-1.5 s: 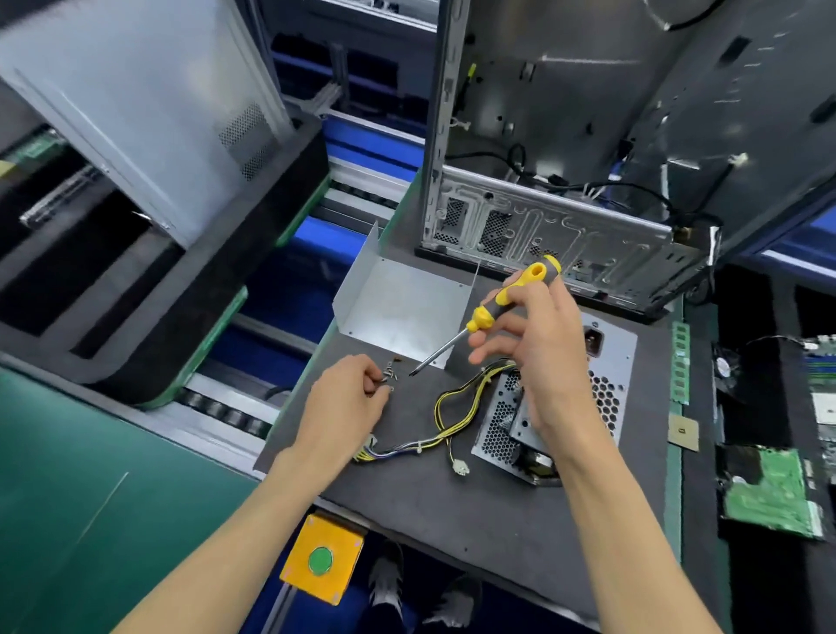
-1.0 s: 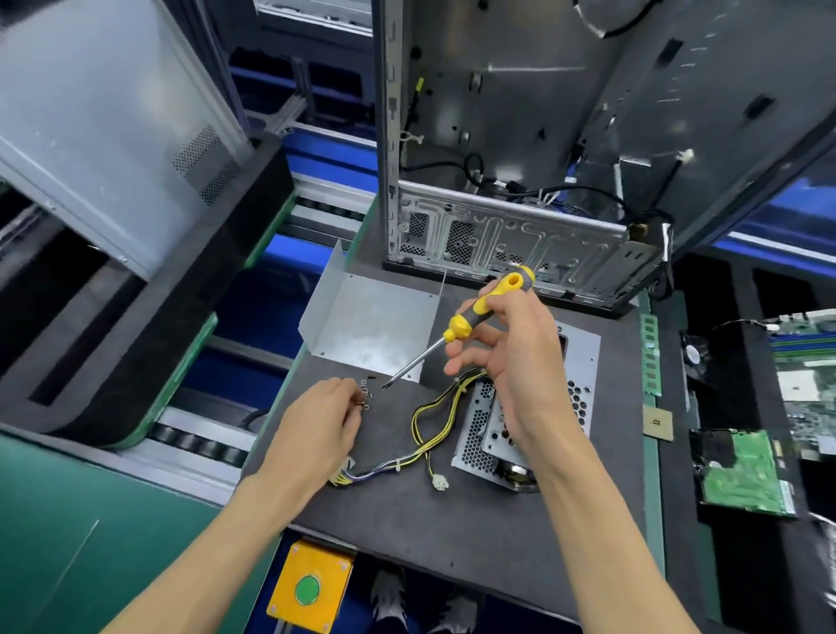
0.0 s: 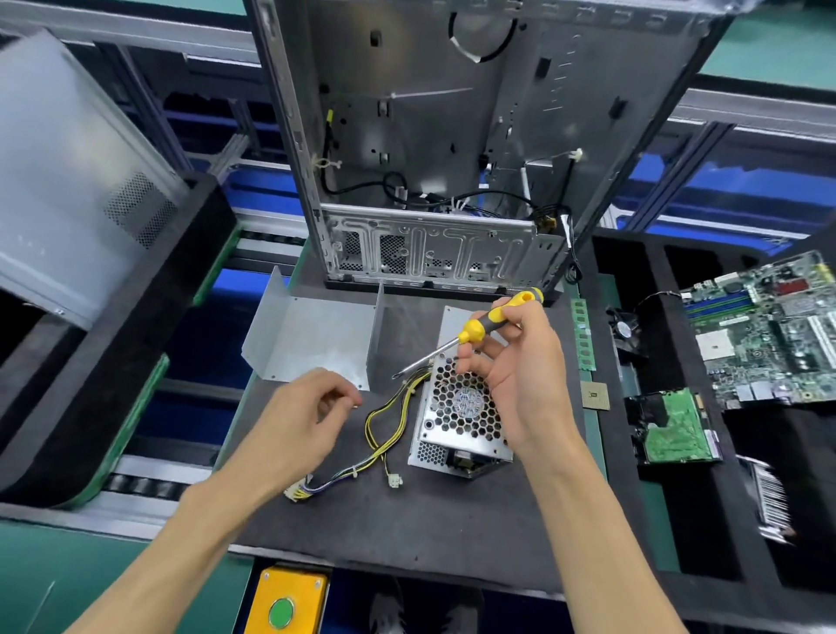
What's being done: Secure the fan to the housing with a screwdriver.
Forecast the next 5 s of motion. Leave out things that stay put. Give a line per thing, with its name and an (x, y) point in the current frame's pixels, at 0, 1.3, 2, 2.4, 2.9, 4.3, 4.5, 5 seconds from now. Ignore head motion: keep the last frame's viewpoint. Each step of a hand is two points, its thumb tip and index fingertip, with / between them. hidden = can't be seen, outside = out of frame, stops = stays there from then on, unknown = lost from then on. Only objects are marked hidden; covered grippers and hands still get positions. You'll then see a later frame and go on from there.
yellow and black screwdriver: (473, 331) (506, 325) (532, 322) (530, 330) (517, 320) (505, 337) (502, 343) (537, 352)
left hand: (344, 401)/(358, 407) (421, 366)/(423, 349) (433, 318)/(418, 322) (443, 380)/(450, 377) (362, 401)/(376, 397) (305, 443)/(310, 440) (313, 441)/(313, 439) (426, 380)/(433, 368)
right hand: (495, 311)/(491, 314) (531, 313)/(529, 314) (550, 311)/(552, 321) (551, 323)/(550, 329) (542, 308)/(539, 314) (527, 325)/(528, 324) (526, 331)/(526, 331) (563, 339)/(568, 340)

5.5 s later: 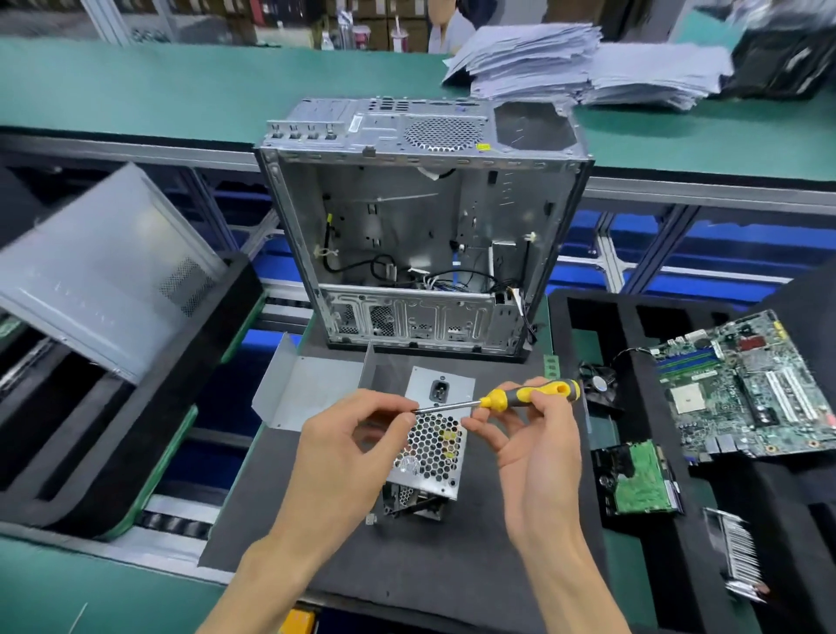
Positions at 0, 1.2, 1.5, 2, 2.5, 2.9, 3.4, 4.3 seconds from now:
yellow and black screwdriver: (496, 400) (476, 382) (474, 383) (473, 385) (488, 386) (481, 386) (480, 381) (454, 372)
small silver screw: (414, 412) (427, 387) (424, 390) (418, 391) (430, 390) (420, 390) (420, 391) (413, 411)
left hand: (407, 417)/(419, 406) (392, 455)/(402, 470) (397, 416)/(415, 433) (395, 443)/(417, 429) (414, 456)/(437, 449) (424, 453)/(429, 438) (416, 454)/(422, 435) (419, 457)/(425, 444)
right hand: (520, 391)/(522, 392) (492, 377)/(488, 381) (491, 376)/(486, 380) (489, 378)/(484, 381) (507, 380)/(500, 383) (498, 381)/(492, 384) (501, 374)/(494, 377) (475, 358)/(474, 355)

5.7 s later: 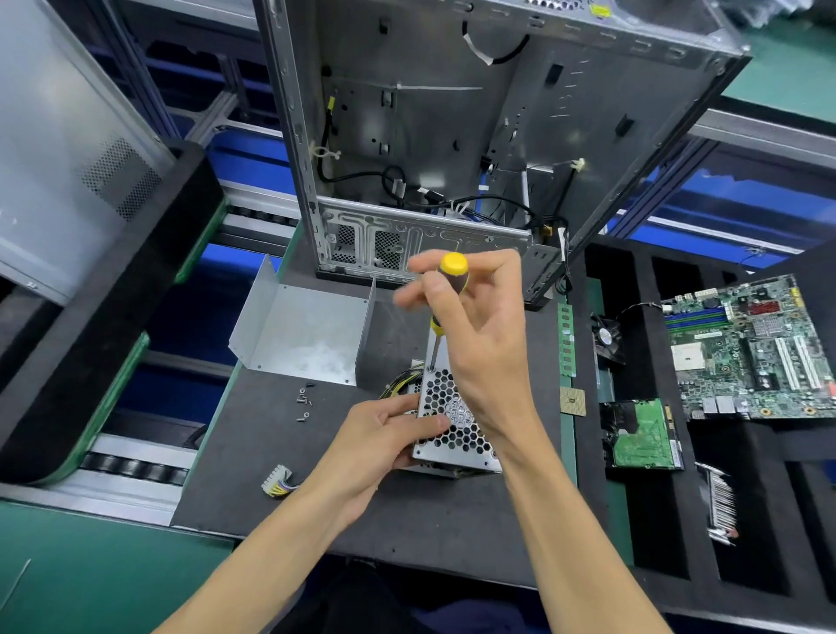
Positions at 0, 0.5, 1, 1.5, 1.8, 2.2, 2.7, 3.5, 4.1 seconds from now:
yellow and black screwdriver: (440, 319) (442, 320) (442, 326) (456, 312) (445, 312) (439, 326) (525, 341) (528, 364) (527, 383)
small silver screw: hidden hidden hidden hidden hidden hidden (435, 365) (441, 377) (439, 412)
left hand: (450, 422)/(451, 407) (451, 423)/(438, 366) (450, 424)/(438, 376) (437, 404)/(433, 381) (298, 421)/(304, 412) (304, 421)/(307, 422) (438, 385)/(440, 365) (436, 390)/(446, 380) (428, 468)/(421, 449)
right hand: (432, 272)/(443, 268) (463, 250)/(422, 243) (439, 262)/(425, 265) (484, 248)/(454, 227) (489, 254)/(486, 244) (482, 270)/(486, 276) (582, 302)/(590, 311) (584, 332)/(590, 339) (593, 332)/(598, 337)

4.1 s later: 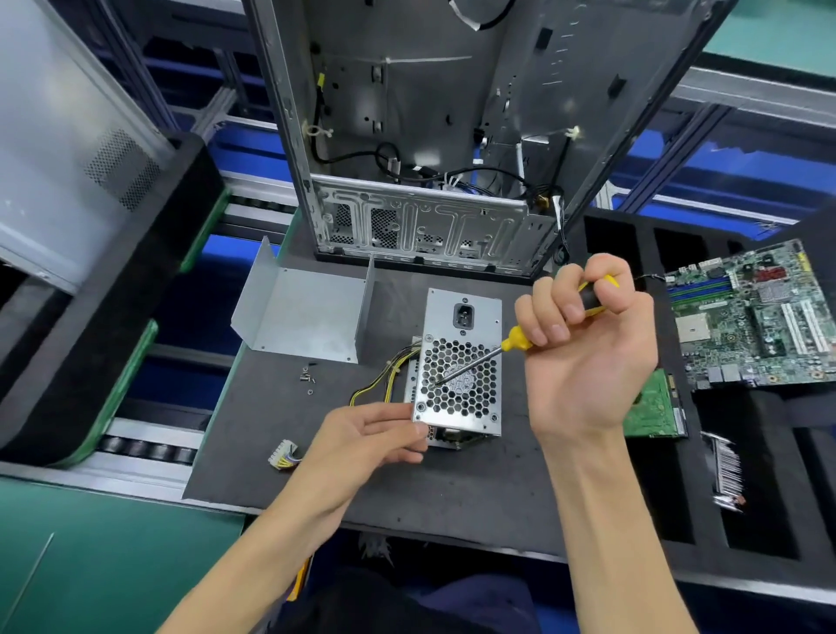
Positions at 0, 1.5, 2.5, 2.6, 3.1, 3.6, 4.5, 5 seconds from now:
yellow and black screwdriver: (517, 340) (471, 362) (425, 360) (423, 361) (463, 337) (477, 336) (523, 334) (529, 348)
power supply housing with fan grille and cables: (460, 370) (458, 370) (445, 386) (443, 386) (458, 371) stops
small silver screw: (438, 382) (422, 405) stops
small silver screw: hidden hidden hidden hidden hidden hidden (429, 375) (453, 370)
left hand: (426, 432)/(420, 416) (424, 424)/(414, 409) (421, 424)/(413, 411) (420, 424)/(412, 411) (341, 390)/(347, 388) (301, 382)/(304, 380) (426, 385)/(431, 371) (450, 381)/(452, 369)
right hand: (581, 286)/(585, 289) (504, 310)/(503, 310) (435, 288)/(392, 286) (436, 296)/(388, 293) (512, 252)/(472, 274) (548, 265)/(519, 279) (590, 294)/(578, 300) (597, 320)/(587, 324)

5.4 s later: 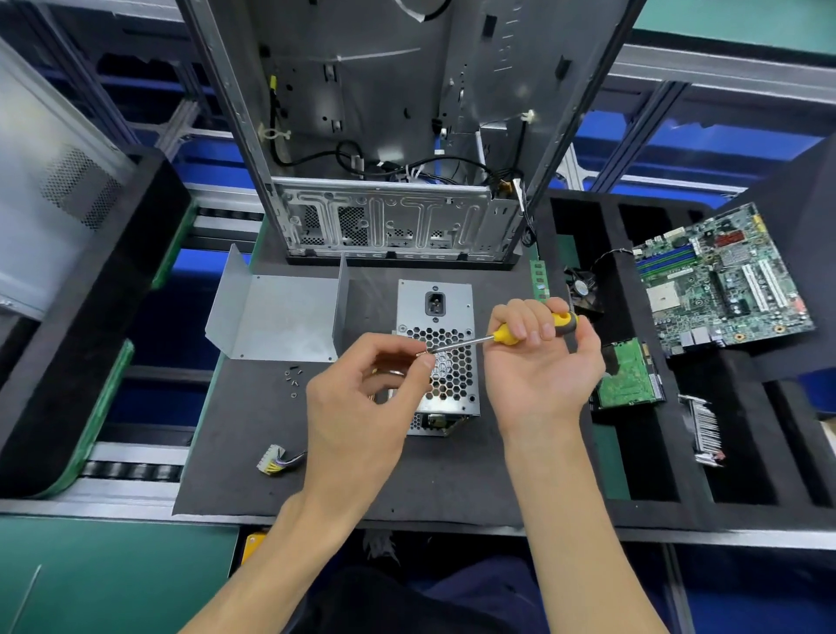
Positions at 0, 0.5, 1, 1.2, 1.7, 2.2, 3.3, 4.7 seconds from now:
yellow and black screwdriver: (506, 335) (545, 322) (537, 274) (520, 276) (489, 282) (478, 277) (479, 280) (527, 310)
small silver screw: (430, 350) (462, 338) (477, 324) (472, 328) (472, 329) (468, 330) (468, 327) hidden
left hand: (427, 357)/(426, 347) (462, 356)/(450, 325) (431, 365)/(416, 353) (432, 366)/(417, 353) (432, 367)/(417, 354) (431, 368)/(414, 353) (270, 370)/(288, 362) (433, 350)/(443, 340)
right hand: (565, 310)/(558, 314) (620, 294)/(608, 299) (593, 212)/(561, 231) (565, 211)/(535, 236) (482, 217)/(512, 222) (500, 209)/(459, 200) (488, 219)/(457, 222) (608, 262)/(583, 271)

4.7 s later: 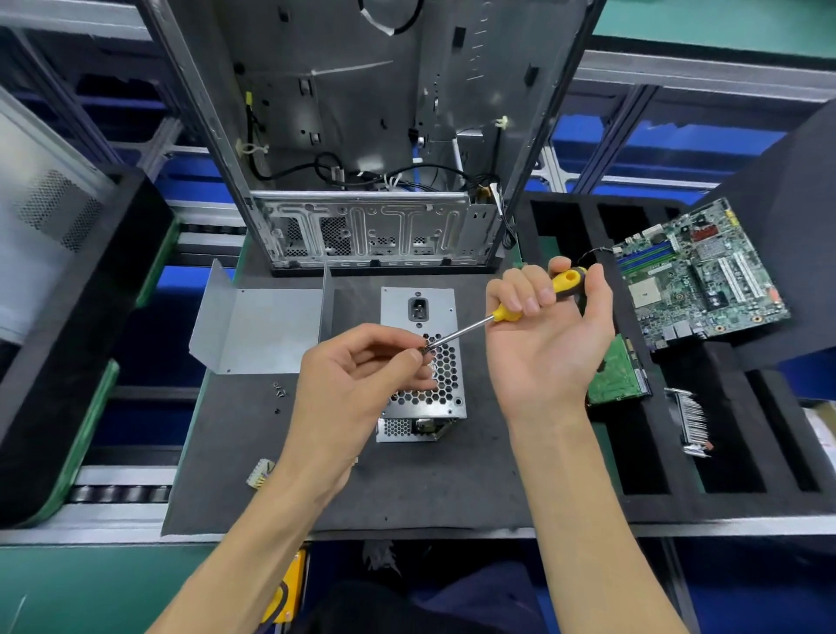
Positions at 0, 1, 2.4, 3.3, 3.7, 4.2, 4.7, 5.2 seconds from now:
yellow and black screwdriver: (506, 311) (542, 333) (473, 347) (452, 367) (478, 356) (486, 372) (463, 326) (494, 322)
power supply housing with fan grille and cables: (422, 362) (422, 362) (421, 361) (422, 360) (421, 361) (422, 359) (453, 426) (453, 426)
small silver screw: (426, 349) (466, 373) (459, 404) (461, 409) (462, 411) (467, 415) hidden hidden
left hand: (414, 355)/(422, 345) (412, 348)/(395, 338) (406, 400)/(392, 389) (409, 398)/(391, 387) (407, 400)/(395, 393) (406, 395)/(388, 388) (566, 298)/(421, 335) (541, 309)/(440, 349)
right hand: (581, 261)/(557, 271) (638, 261)/(597, 286) (493, 274)/(450, 264) (431, 323)/(420, 304) (499, 288)/(456, 256) (445, 306)/(509, 316) (430, 345)/(404, 349) (459, 338)/(443, 359)

